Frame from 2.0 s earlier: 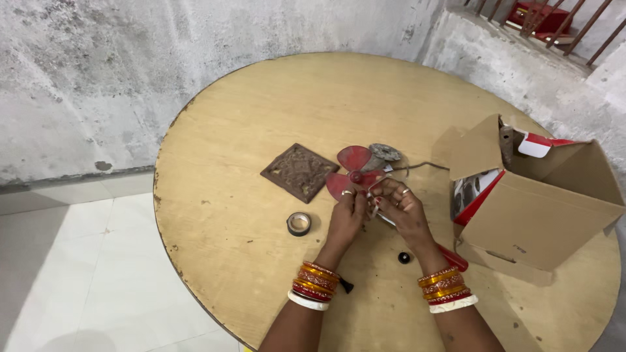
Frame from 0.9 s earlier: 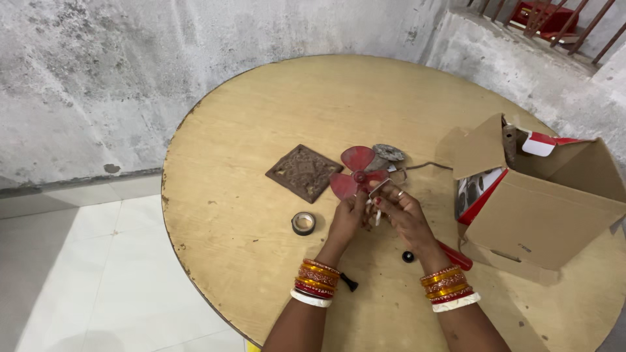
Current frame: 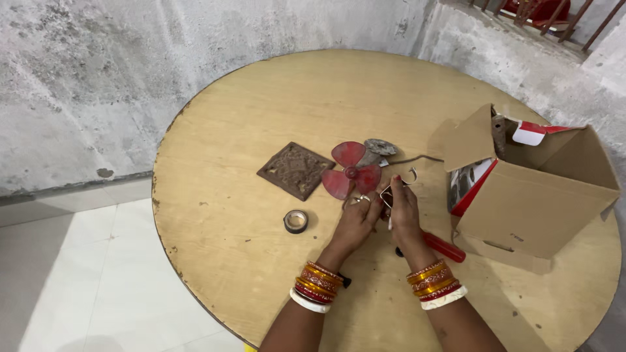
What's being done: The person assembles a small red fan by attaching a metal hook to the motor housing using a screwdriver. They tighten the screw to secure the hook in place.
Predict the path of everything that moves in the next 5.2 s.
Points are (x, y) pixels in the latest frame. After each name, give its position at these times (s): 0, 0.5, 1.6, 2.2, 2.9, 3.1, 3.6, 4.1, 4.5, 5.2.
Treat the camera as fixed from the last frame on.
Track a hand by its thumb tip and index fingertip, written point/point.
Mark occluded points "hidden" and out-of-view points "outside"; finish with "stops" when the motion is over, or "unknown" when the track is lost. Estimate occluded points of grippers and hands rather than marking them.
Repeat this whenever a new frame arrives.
left hand: (379, 202)/(381, 214) (380, 200)/(380, 216) (384, 199)/(394, 213) (383, 202)/(390, 220) (385, 201)/(389, 216) (384, 202)/(385, 217) (384, 202)/(383, 210) (384, 200)/(393, 215) (387, 206)/(388, 222) (384, 203)/(389, 212)

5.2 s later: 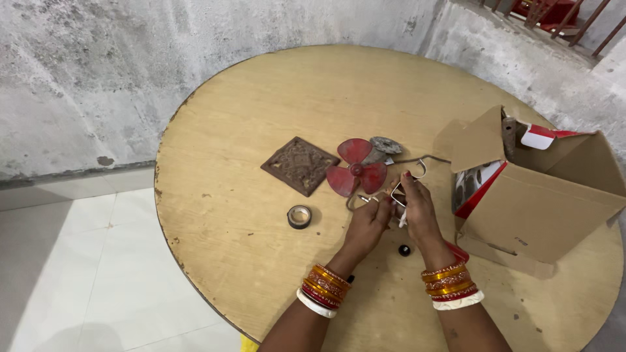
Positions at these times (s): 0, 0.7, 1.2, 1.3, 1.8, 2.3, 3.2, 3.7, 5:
bent metal hook bracket: (396, 192) (395, 191) (392, 187) (391, 188) (397, 187) (364, 186) (332, 193) (334, 190) (336, 186)
red-handled screwdriver: (448, 246) (448, 246) (448, 246) (448, 246) (448, 246) (448, 246) (423, 224) (428, 218) (437, 223)
left hand: (389, 202)/(393, 211) (390, 198)/(393, 204) (387, 205)/(388, 208) (387, 203)/(386, 208) (376, 197)/(380, 192) (373, 197)/(380, 192) (324, 176)/(347, 166) (332, 174)/(357, 163) (345, 179)/(369, 176)
right hand: (409, 174)/(394, 186) (409, 174)/(394, 186) (398, 179)/(387, 194) (396, 180)/(384, 193) (410, 174)/(395, 180) (372, 194)/(370, 183) (382, 199)/(387, 194) (367, 203)/(366, 192) (369, 210)/(373, 208)

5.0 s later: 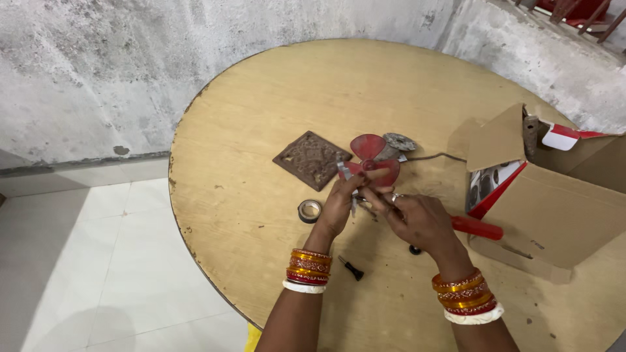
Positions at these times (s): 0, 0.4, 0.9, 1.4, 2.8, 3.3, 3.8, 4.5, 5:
red-handled screwdriver: (454, 223) (455, 221) (449, 225) (447, 238) (438, 233) (436, 240) (434, 240) (435, 237) (430, 242)
left hand: (359, 174)/(383, 173) (360, 174)/(385, 179) (351, 170)/(382, 186) (355, 175)/(374, 195) (352, 170)/(382, 179) (354, 170)/(382, 176) (335, 164)/(368, 165) (340, 168)/(373, 177) (340, 165)/(374, 172)
right hand: (382, 207)/(386, 206) (379, 209)/(388, 214) (372, 210)/(377, 210) (370, 214)/(375, 219) (364, 211)/(363, 202) (360, 216)/(362, 216) (359, 209)/(362, 207) (360, 208)/(355, 185) (359, 209)/(361, 203)

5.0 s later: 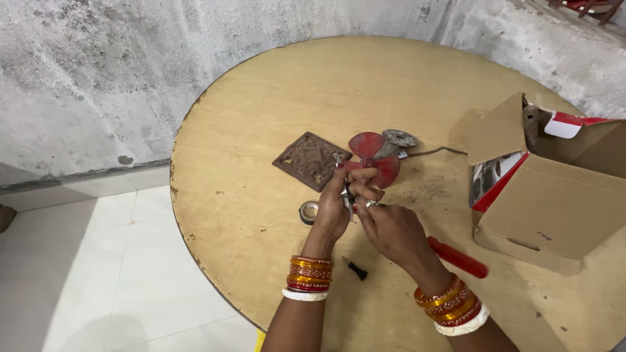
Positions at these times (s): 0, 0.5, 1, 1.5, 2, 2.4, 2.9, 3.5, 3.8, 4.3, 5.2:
red-handled screwdriver: (431, 242) (427, 242) (436, 247) (429, 240) (432, 247) (430, 240) (431, 241) (412, 267) (400, 276) (384, 207) (410, 222)
right hand: (359, 210)/(361, 204) (357, 210)/(361, 210) (362, 207)/(373, 219) (357, 210)/(369, 215) (359, 208)/(361, 212) (357, 209)/(352, 185) (359, 213)/(363, 210) (355, 211)/(345, 191) (352, 216)/(347, 194) (360, 208)/(367, 199) (363, 208)/(360, 186)

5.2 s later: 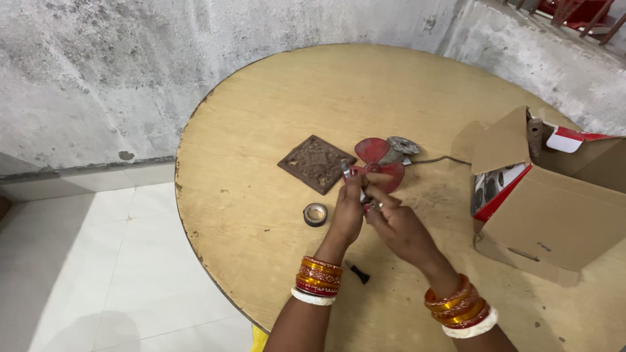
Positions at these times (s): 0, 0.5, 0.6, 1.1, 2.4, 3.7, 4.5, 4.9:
bent metal hook bracket: (358, 189) (355, 192) (356, 193) (357, 184) (349, 184) (351, 193) (344, 186) (333, 185)
red-handled screwdriver: (411, 228) (426, 235) (426, 233) (440, 247) (436, 235) (427, 269) (417, 271) (465, 255)
left hand: (353, 172)/(388, 179) (346, 169)/(380, 185) (347, 168)/(382, 186) (367, 178)/(401, 178) (365, 189)/(377, 196) (366, 211)/(368, 209) (356, 181)/(372, 204) (341, 164)/(375, 179)
right hand: (369, 211)/(367, 189) (362, 223)/(377, 225) (361, 224)/(376, 226) (374, 213)/(378, 214) (373, 214)/(372, 199) (373, 231)/(367, 237) (373, 217)/(368, 219) (392, 198)/(399, 207)

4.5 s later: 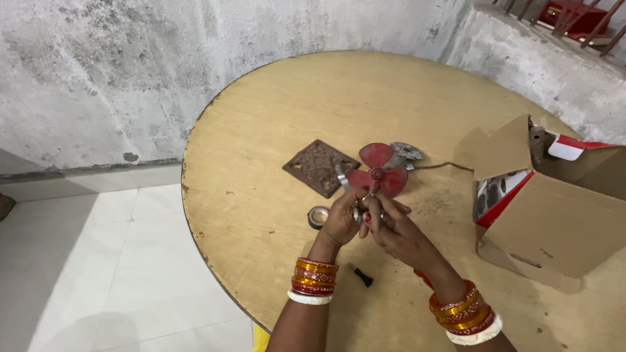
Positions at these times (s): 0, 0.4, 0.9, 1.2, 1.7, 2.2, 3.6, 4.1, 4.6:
bent metal hook bracket: (347, 190) (337, 188) (345, 190) (347, 190) (351, 191) (356, 192) (382, 187) (380, 190) (425, 190)
red-handled screwdriver: (420, 273) (467, 258) (457, 251) stops
left hand: (359, 185)/(375, 207) (345, 168)/(378, 183) (352, 170)/(385, 171) (353, 171)/(385, 172) (365, 177)/(393, 180) (371, 183)/(396, 189) (371, 177)/(388, 168) (376, 184)/(388, 183) (382, 187)/(392, 186)
right hand: (375, 221)/(370, 222) (394, 202)/(402, 211) (382, 215)/(389, 218) (390, 210)/(391, 209) (372, 211)/(376, 203) (371, 214)/(379, 208) (397, 198)/(397, 216) (391, 204)/(384, 202) (442, 181)/(440, 177)

